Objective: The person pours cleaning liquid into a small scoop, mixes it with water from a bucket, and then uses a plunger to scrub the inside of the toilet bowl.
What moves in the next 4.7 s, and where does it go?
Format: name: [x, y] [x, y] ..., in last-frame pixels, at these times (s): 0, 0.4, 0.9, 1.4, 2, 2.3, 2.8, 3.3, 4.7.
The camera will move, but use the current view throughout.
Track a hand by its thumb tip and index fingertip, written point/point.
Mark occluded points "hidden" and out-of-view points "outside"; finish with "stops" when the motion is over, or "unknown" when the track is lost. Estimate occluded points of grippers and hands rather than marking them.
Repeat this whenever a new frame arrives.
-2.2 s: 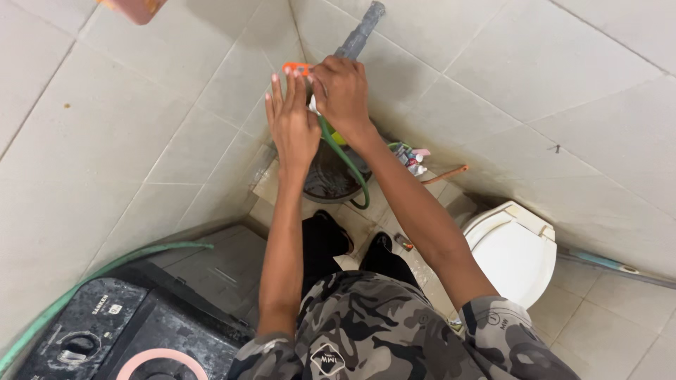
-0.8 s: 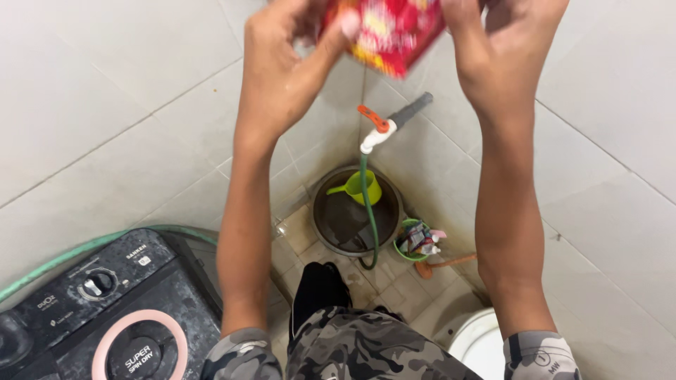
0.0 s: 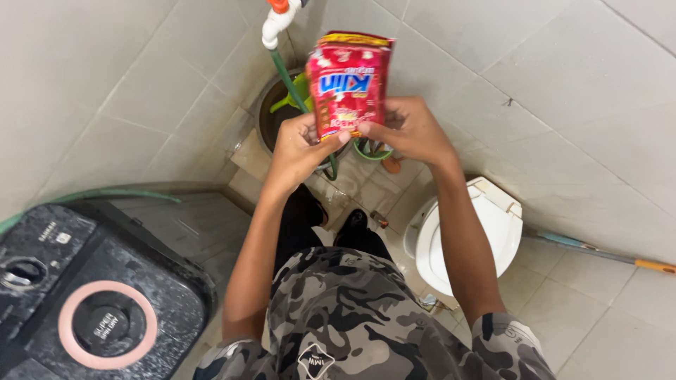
lime green water scoop: [299, 92] [299, 92] [299, 92] [315, 100] [297, 134] [302, 138] [269, 176] [184, 254] [77, 317]
red Klin detergent sachets: [350, 88] [290, 173] [281, 182] [254, 173] [280, 158] [274, 159] [266, 260] outside outside
left hand: [344, 133]/[343, 119] [310, 192]/[307, 188] [294, 189]/[294, 189] [265, 168]/[266, 170] [289, 159]/[291, 162] [283, 163]/[284, 165] [277, 259]/[278, 259] outside outside
right hand: [363, 128]/[360, 118] [318, 189]/[313, 184] [294, 176]/[296, 181] [300, 104]/[293, 112] [311, 142]/[317, 141] [316, 147]/[319, 153] [286, 182]/[293, 187] [204, 296]/[214, 290] outside/[91, 365]

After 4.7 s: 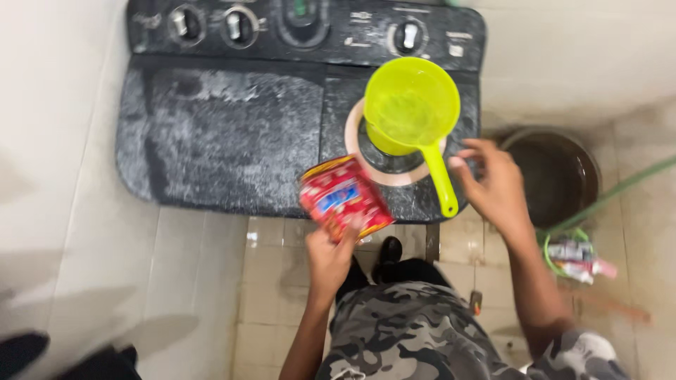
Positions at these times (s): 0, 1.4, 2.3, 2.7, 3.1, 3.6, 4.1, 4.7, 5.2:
red Klin detergent sachets: [344, 198] [432, 76] [415, 85] [417, 88] [410, 91] [415, 67] [413, 71] [426, 61] [427, 62]
left hand: [356, 218]/[355, 224] [428, 98]/[434, 101] [436, 108]/[428, 119] [437, 110]/[426, 126] [437, 114]/[427, 125] [402, 83]/[419, 109] [400, 87]/[412, 102] [396, 87]/[395, 105] [401, 83]/[399, 100]
right hand: [445, 167]/[450, 155] [416, 66]/[411, 79] [406, 59]/[402, 71] [397, 63]/[404, 72] [393, 69]/[404, 76] [403, 54]/[418, 73] [414, 97]/[416, 108] [411, 64]/[410, 57] [417, 72]/[414, 72]

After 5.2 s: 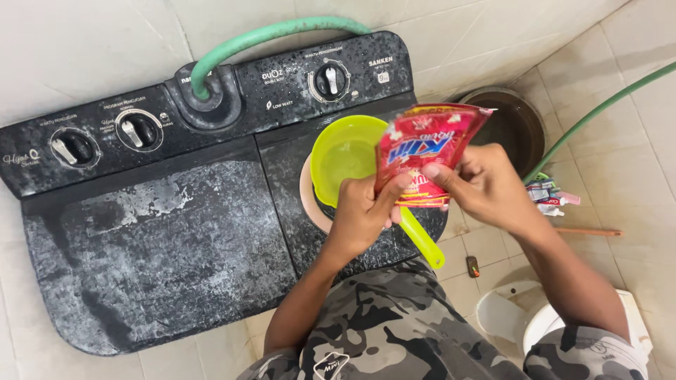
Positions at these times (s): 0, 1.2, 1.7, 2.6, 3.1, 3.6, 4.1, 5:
red Klin detergent sachets: [428, 154] [428, 182] [434, 184] [427, 194] [421, 197] [418, 206] [422, 205] [476, 153]
left hand: [407, 183]/[406, 193] [411, 183]/[417, 182] [427, 185]/[423, 209] [418, 182]/[430, 199] [418, 179]/[426, 213] [420, 191]/[425, 217] [421, 184]/[431, 216] [438, 173]/[448, 177]
right hand: [426, 175]/[418, 170] [428, 168]/[424, 162] [449, 181]/[423, 168] [412, 171]/[420, 161] [427, 178]/[436, 168] [406, 179]/[418, 182] [398, 178]/[409, 185] [503, 150]/[493, 147]

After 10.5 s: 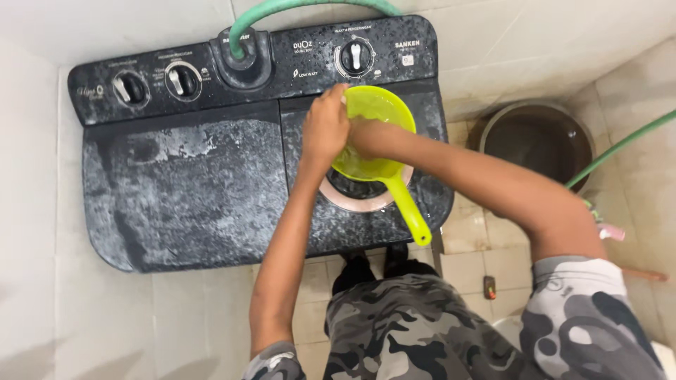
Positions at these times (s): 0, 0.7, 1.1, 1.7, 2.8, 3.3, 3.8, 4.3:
left hand: [340, 97]/[345, 83] [337, 107]/[343, 90] [332, 108]/[337, 88] [335, 109]/[340, 91] [367, 163]/[380, 151] [350, 157]/[355, 148] [373, 110]/[360, 119] [338, 139]/[345, 134]
right hand: [362, 153]/[358, 145] [362, 161]/[355, 158] [361, 149]/[355, 139] [378, 145]/[383, 142] [386, 154]/[390, 148] [390, 149]/[394, 144] [388, 149]/[384, 141] [364, 144]/[370, 140]

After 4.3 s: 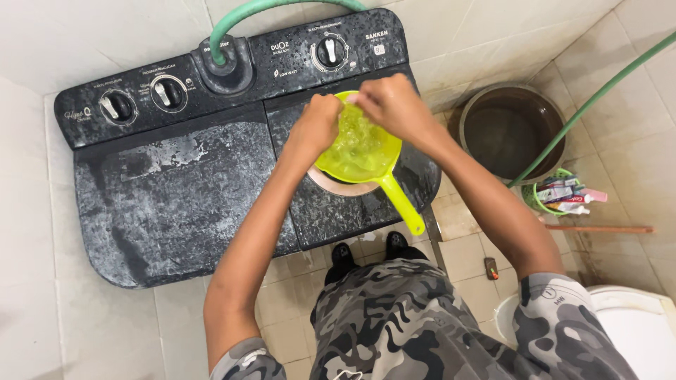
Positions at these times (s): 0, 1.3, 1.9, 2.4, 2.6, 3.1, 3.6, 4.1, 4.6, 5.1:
lime green water scoop: [356, 139] [469, 182] [587, 263] [595, 240] [579, 227] [528, 218] [532, 240] [609, 257] outside outside
orange long-handled toilet brush: [594, 228] [594, 228] [594, 228] [594, 228] [594, 228] [594, 228] [603, 236] [548, 293] [591, 340] [605, 374]
left hand: [330, 117]/[336, 112] [486, 207]/[473, 193] [570, 288]/[567, 304] [572, 271]/[575, 277] [564, 255]/[565, 260] [526, 234]/[528, 239] [529, 246]/[529, 252] [616, 277]/[598, 276] outside/[673, 324] outside
right hand: [357, 113]/[361, 109] [454, 241]/[443, 235] [577, 327]/[576, 313] [597, 288]/[603, 277] [576, 272]/[578, 269] [555, 255]/[559, 258] [612, 247]/[612, 245] [555, 311]/[554, 316] [594, 368]/[580, 367] outside

